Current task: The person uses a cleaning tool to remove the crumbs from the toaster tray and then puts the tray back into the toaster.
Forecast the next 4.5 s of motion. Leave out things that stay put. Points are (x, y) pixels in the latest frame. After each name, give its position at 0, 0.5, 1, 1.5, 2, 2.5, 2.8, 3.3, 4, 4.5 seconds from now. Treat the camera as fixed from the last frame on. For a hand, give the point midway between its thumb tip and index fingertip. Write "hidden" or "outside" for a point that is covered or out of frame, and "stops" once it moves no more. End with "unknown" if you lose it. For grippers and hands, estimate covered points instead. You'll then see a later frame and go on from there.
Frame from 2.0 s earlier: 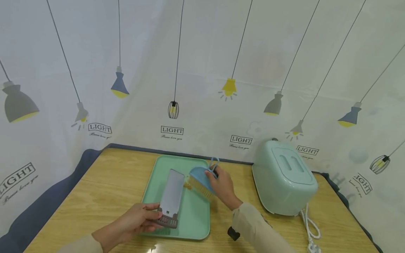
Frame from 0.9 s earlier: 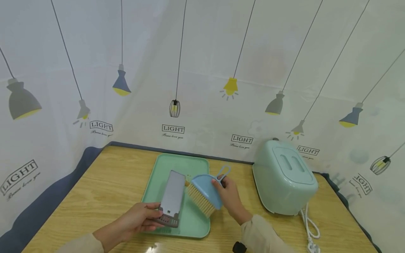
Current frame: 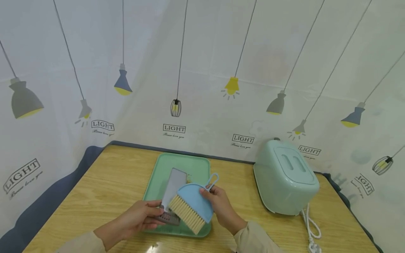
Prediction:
metal toaster crumb tray: (171, 194) (172, 193) (172, 196) (174, 200) (175, 202) (175, 202) (176, 202) (175, 200) stops
small blue hand brush: (193, 204) (192, 203) (196, 197) (198, 192) (200, 186) (203, 181) (203, 179) (203, 179) (204, 182) (207, 181)
right hand: (202, 187) (202, 186) (206, 183) (208, 179) (210, 177) (211, 174) (210, 174) (211, 175) (212, 177) (214, 175)

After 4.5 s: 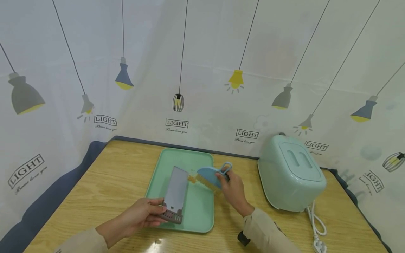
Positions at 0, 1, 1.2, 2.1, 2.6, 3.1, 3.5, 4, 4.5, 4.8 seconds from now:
metal toaster crumb tray: (176, 195) (180, 194) (181, 194) (183, 194) (183, 192) (182, 195) (182, 195) (185, 195) (200, 190) (213, 196)
small blue hand brush: (210, 178) (231, 173) (234, 175) (235, 193) (234, 194) (233, 195) (233, 195) (241, 198) stops
left hand: (168, 200) (172, 199) (172, 199) (174, 201) (173, 199) (173, 200) (173, 200) (176, 201) (190, 196) (203, 201)
right hand: (217, 171) (235, 169) (239, 172) (241, 193) (239, 195) (239, 198) (238, 200) (247, 192) (265, 179) (281, 174)

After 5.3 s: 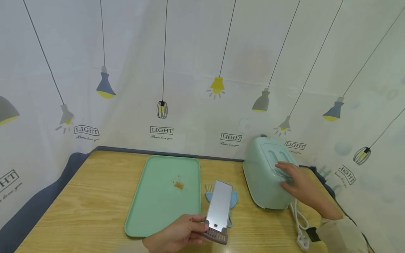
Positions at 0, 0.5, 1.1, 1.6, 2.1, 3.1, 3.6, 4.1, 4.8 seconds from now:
metal toaster crumb tray: (219, 210) (244, 223) (266, 235) (280, 239) (281, 236) (281, 229) (280, 224) (278, 219) (277, 215)
left hand: (212, 218) (236, 233) (257, 249) (273, 252) (280, 246) (277, 236) (273, 227) (274, 222) (272, 215)
right hand: (274, 172) (283, 176) (286, 180) stops

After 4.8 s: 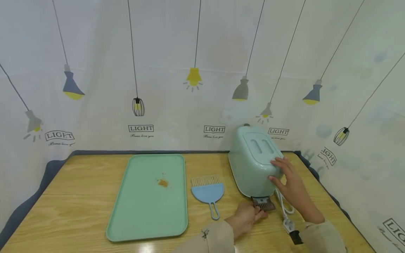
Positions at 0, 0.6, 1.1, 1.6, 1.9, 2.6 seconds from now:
left hand: (258, 204) (257, 199) (257, 199) (255, 194) (250, 191) (246, 188)

